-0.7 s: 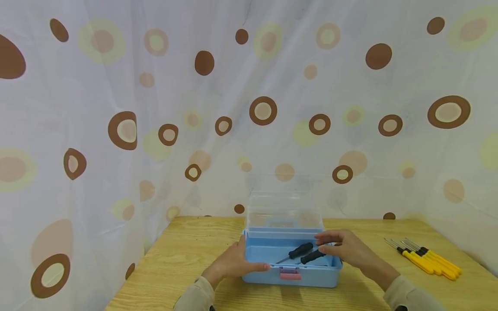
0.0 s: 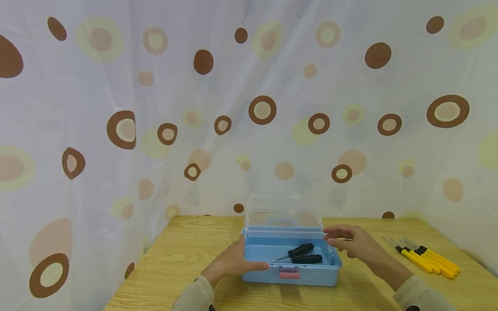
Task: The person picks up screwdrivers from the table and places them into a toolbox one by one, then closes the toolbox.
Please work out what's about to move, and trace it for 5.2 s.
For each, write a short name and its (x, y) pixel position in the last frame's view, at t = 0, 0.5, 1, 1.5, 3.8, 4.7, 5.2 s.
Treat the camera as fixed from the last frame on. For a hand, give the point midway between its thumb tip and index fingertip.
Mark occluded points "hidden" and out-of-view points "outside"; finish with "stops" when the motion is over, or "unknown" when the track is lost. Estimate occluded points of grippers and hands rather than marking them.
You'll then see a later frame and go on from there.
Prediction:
right hand: (328, 232) (337, 231) (349, 230) (362, 227) (415, 250) (419, 263) (419, 263)

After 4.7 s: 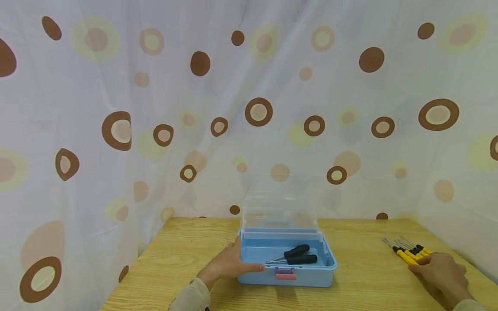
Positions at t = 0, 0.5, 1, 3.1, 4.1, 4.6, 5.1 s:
yellow-handled screwdriver: (405, 257) (405, 257) (404, 256) hidden (334, 225) (317, 222) (305, 228)

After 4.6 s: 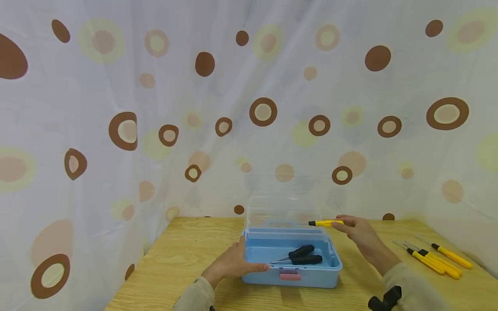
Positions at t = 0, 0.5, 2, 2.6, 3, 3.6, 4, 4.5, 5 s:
yellow-handled screwdriver: (322, 223) (309, 229) (300, 231) stops
right hand: (334, 218) (321, 224) (329, 217) (348, 219) (361, 221) (383, 226) (403, 230) (416, 239) (427, 253)

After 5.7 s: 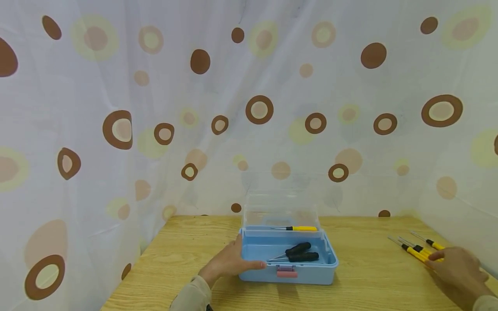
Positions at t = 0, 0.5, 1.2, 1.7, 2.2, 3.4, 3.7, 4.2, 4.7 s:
yellow-handled screwdriver: (416, 254) (414, 253) (410, 252) (412, 240) (390, 222) (342, 210) (335, 212) (317, 219) (305, 222)

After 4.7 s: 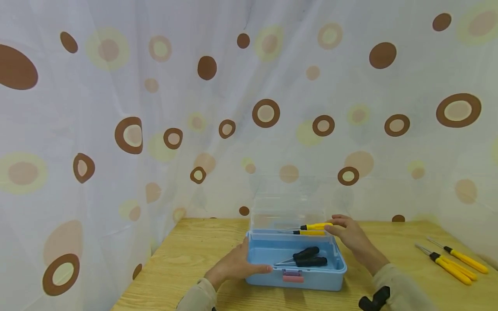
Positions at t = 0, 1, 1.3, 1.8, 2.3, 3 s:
yellow-handled screwdriver: (313, 226) (304, 231) stops
right hand: (327, 223) (321, 226) (322, 225) (329, 222) (346, 224) (373, 223)

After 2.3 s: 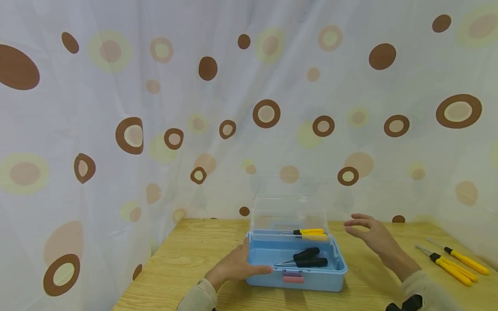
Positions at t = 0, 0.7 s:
right hand: (346, 224) (373, 223)

